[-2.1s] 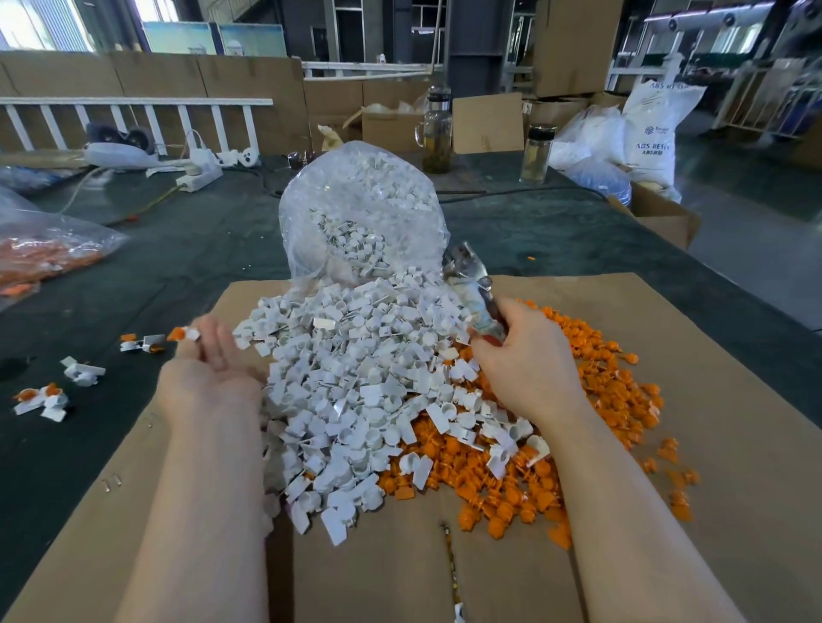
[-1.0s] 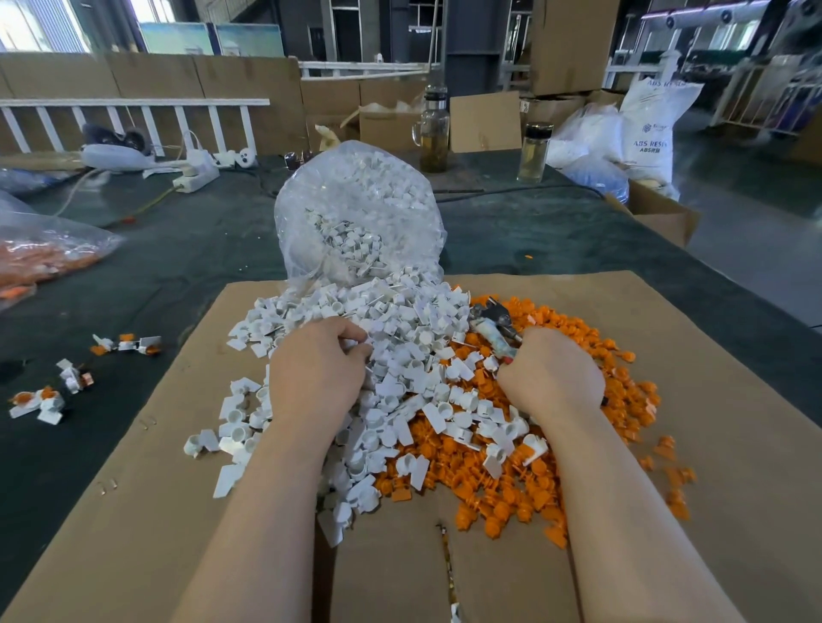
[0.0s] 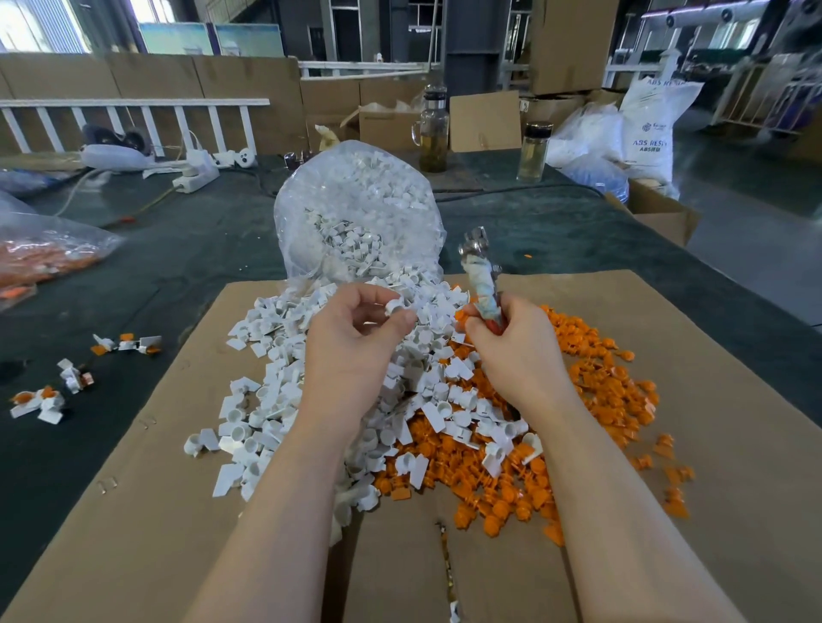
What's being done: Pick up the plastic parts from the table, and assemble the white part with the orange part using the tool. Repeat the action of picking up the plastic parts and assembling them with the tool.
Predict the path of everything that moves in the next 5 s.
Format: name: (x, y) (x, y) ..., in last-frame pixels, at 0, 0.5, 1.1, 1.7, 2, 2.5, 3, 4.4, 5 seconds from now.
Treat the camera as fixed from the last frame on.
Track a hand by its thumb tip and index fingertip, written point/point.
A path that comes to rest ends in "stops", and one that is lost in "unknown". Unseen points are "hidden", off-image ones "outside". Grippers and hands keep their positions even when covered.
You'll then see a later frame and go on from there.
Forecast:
metal pliers with taped red handles: (483, 285) (461, 276) (458, 280) (447, 283) (458, 283) (428, 321) (426, 324) (418, 307) (472, 319)
small white plastic part: (396, 307) (403, 307) (420, 311) (417, 311) (398, 303) (371, 289) (370, 290) hidden hidden
small orange plastic part: (462, 316) (432, 310) (435, 310) (431, 310) (411, 303) (385, 287) (383, 288) hidden hidden
left hand: (412, 307)/(399, 295) (414, 315)/(403, 294) (427, 312)/(423, 312) (427, 309)/(418, 314) (406, 304)/(400, 304) (381, 292)/(378, 291) (380, 296)/(376, 294) (440, 322)/(443, 305) (349, 322)/(312, 309)
right hand: (467, 313)/(467, 314) (432, 308)/(441, 284) (433, 311)/(453, 295) (439, 325)/(441, 292) (445, 323)/(442, 306) (424, 369)/(425, 352) (427, 367)/(419, 361) (424, 362)/(421, 299) unknown

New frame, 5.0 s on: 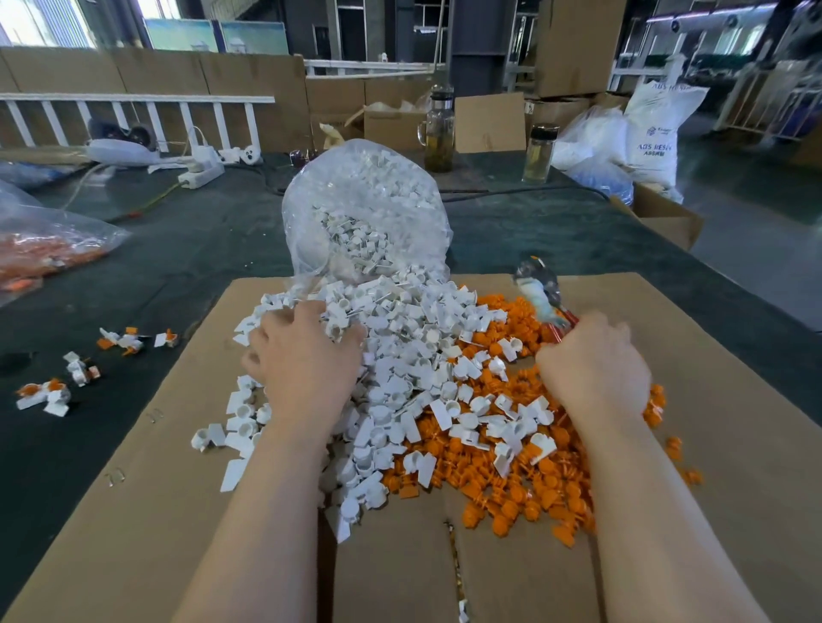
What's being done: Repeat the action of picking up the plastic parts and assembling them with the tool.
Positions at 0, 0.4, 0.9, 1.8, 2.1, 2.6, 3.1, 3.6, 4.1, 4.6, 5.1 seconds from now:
metal pliers with taped red handles: (481, 318) (510, 326) (479, 321) (471, 274) (473, 264) (460, 265) (461, 265) (457, 266) (458, 266) (449, 290) (447, 273)
small white plastic part: hidden hidden hidden (410, 307) (409, 294) (428, 304) (432, 304) (435, 305) (419, 301) (390, 288) (422, 309)
small orange plastic part: hidden hidden hidden hidden (462, 295) (445, 300) (446, 300) (447, 302) (432, 300) (402, 290) (439, 305)
left hand: (358, 320)/(320, 306) (379, 323)/(344, 325) (384, 326)/(390, 321) (415, 305)/(418, 299) (408, 301)/(403, 287) (434, 312)/(429, 317) (435, 309)/(432, 307) (440, 311)/(435, 311) (424, 299)/(418, 305) (398, 289)/(391, 296) (426, 309)/(418, 316)

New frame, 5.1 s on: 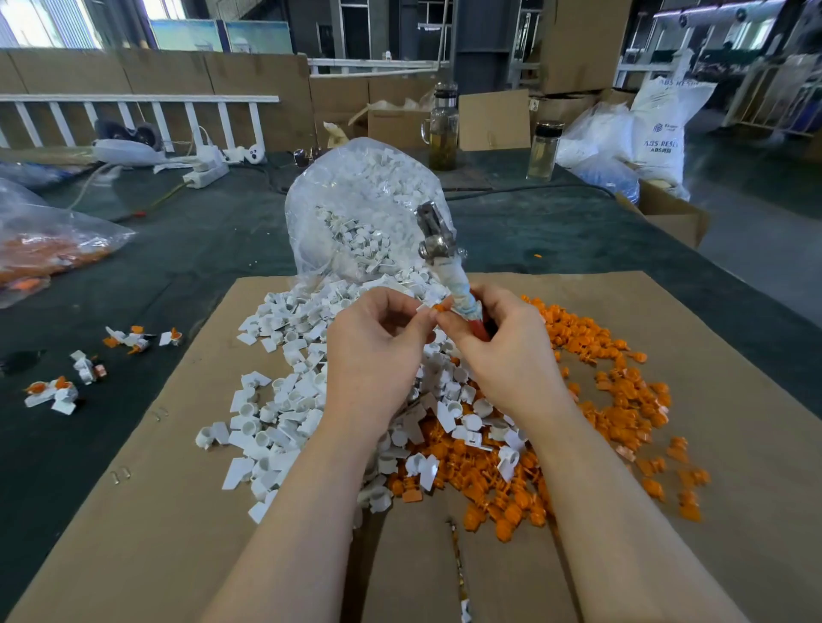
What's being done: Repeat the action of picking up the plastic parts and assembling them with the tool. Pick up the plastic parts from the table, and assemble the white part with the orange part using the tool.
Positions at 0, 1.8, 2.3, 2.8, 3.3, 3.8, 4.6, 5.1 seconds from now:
metal pliers with taped red handles: (451, 272) (435, 315) (520, 297) (527, 320) (499, 324) (495, 285) (480, 270) (469, 267)
small white plastic part: (425, 308) (379, 284) (212, 327) (185, 334) stops
small orange plastic part: (442, 304) (392, 282) (199, 329) (178, 332) stops
small white plastic part: hidden hidden hidden hidden hidden (402, 325) (404, 320) (420, 300)
small orange plastic part: hidden hidden hidden hidden hidden (489, 321) (467, 303) (443, 303)
left hand: (430, 308)/(422, 315) (389, 287)/(389, 290) (216, 331)/(216, 314) (380, 284)/(359, 281) (410, 339)/(405, 315) (405, 323)/(400, 331) (404, 318)/(404, 305) (427, 307)/(421, 291)
right hand: (434, 309)/(442, 295) (453, 353)/(447, 356) (526, 329)/(536, 341) (540, 359)/(555, 363) (512, 352)/(525, 362) (490, 319)/(486, 331) (465, 306)/(466, 301) (445, 301)/(455, 296)

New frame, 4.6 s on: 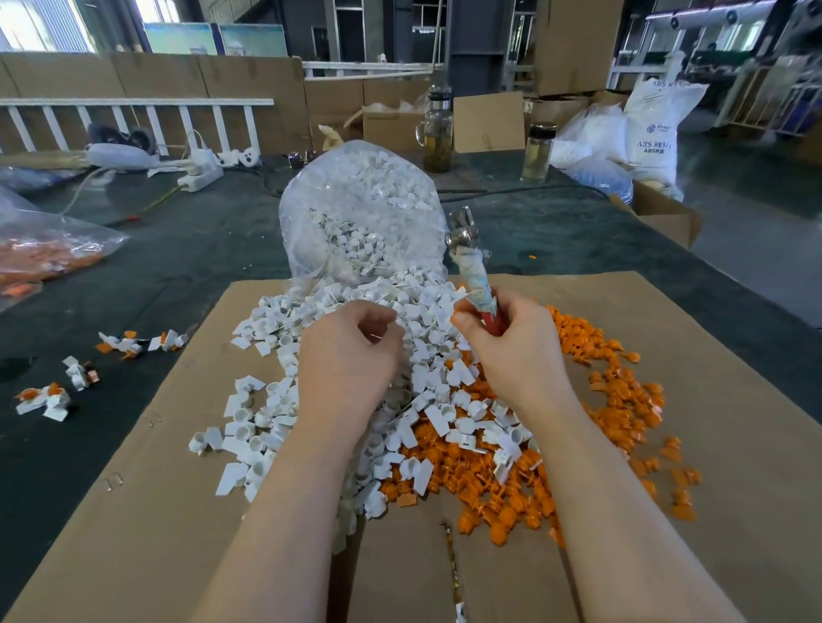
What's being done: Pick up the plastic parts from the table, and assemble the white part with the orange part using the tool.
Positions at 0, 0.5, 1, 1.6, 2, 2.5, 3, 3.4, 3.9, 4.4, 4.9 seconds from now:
metal pliers with taped red handles: (473, 272) (461, 270) (466, 269) (448, 271) (458, 273) (446, 294) (429, 321) (426, 321) (513, 294) (509, 323) (491, 326)
small white plastic part: (397, 322) (412, 303) (431, 301) (421, 305) (398, 298) (386, 294) (370, 287) (368, 289) (192, 331) hidden hidden
small orange plastic part: (460, 306) (436, 306) (446, 301) (434, 305) (412, 296) (400, 291) (384, 284) (381, 287) (179, 331) hidden hidden
left hand: (398, 321)/(397, 308) (420, 310)/(414, 294) (441, 305)/(431, 294) (433, 303)/(424, 299) (408, 302)/(402, 293) (399, 297)/(390, 290) (383, 290)/(375, 285) (381, 293)/(375, 286) (196, 341)/(196, 321) (347, 301)/(340, 293) (386, 335)/(378, 322)
right hand: (458, 309)/(459, 303) (438, 304)/(448, 299) (443, 301)/(456, 296) (441, 314)/(440, 304) (444, 322)/(439, 316) (433, 343)/(439, 341) (431, 366)/(427, 359) (438, 361)/(432, 365) (515, 324)/(520, 341) (519, 354)/(530, 362) (497, 348)/(509, 340)

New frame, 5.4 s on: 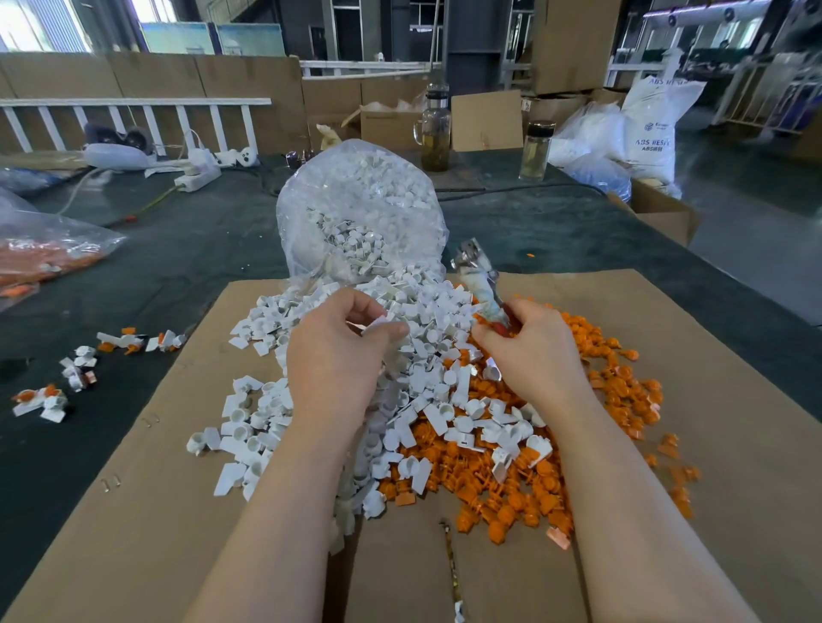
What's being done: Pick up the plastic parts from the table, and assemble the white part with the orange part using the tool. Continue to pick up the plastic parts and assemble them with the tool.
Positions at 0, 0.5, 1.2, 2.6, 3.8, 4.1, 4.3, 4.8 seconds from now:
metal pliers with taped red handles: (480, 286) (439, 297) (464, 270) (455, 271) (452, 303) (435, 320) (433, 321) (448, 274)
small white plastic part: (380, 322) (415, 327) (411, 306) (423, 310) (381, 293) (380, 292) (376, 290) (417, 307)
small orange plastic part: (480, 320) (465, 315) (442, 308) (439, 310) (395, 292) (393, 292) (389, 290) (429, 309)
left hand: (409, 315)/(385, 320) (443, 320)/(442, 320) (420, 311)/(414, 299) (433, 311)/(428, 303) (392, 300)/(388, 292) (390, 297)/(388, 293) (386, 297)/(383, 292) (425, 309)/(421, 305)
right hand: (472, 318)/(484, 327) (435, 336)/(443, 343) (441, 309)/(445, 315) (440, 312)/(440, 309) (442, 353)/(441, 344) (432, 371)/(431, 350) (430, 370)/(430, 359) (430, 310)/(439, 318)

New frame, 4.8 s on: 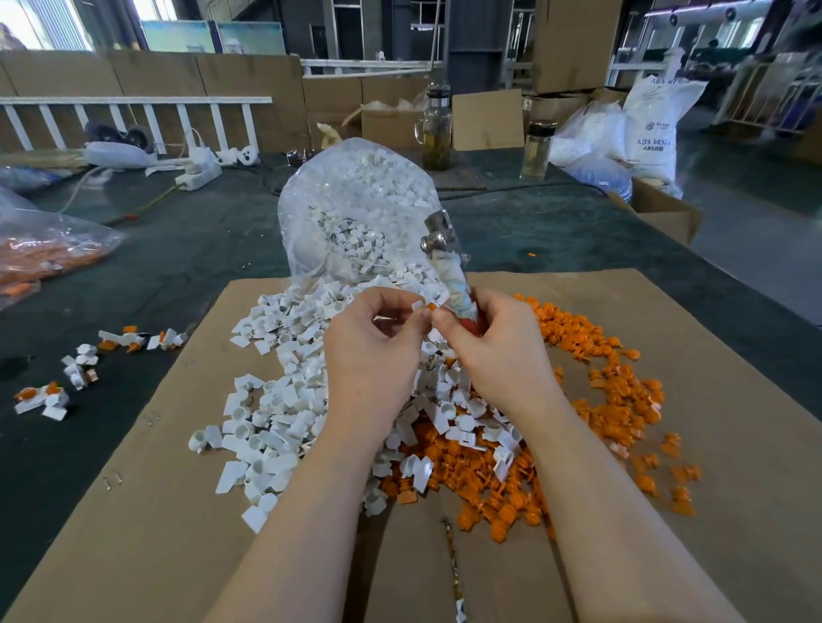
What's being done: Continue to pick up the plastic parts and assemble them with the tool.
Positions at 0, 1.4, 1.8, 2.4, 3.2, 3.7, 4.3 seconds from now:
metal pliers with taped red handles: (450, 272) (425, 319) (487, 282) (502, 323) (486, 334) (476, 285) (483, 265)
small white plastic part: (419, 306) (369, 287) (244, 292) hidden hidden hidden hidden
small orange plastic part: (430, 307) (382, 284) (235, 292) hidden hidden hidden hidden
small white plastic part: hidden hidden hidden hidden hidden (357, 315) (408, 314)
small orange plastic part: hidden hidden hidden hidden hidden (461, 327) (448, 310)
left hand: (426, 307)/(423, 303) (379, 291)/(377, 287) (247, 297)/(255, 295) (304, 293)/(298, 292) (376, 334)/(378, 339) (374, 295)/(376, 308) (409, 311)/(410, 318)
right hand: (431, 308)/(441, 316) (440, 360)/(429, 367) (484, 317)/(492, 333) (509, 350)/(522, 354) (501, 358)/(519, 368) (471, 321)/(465, 328) (454, 304)/(446, 294)

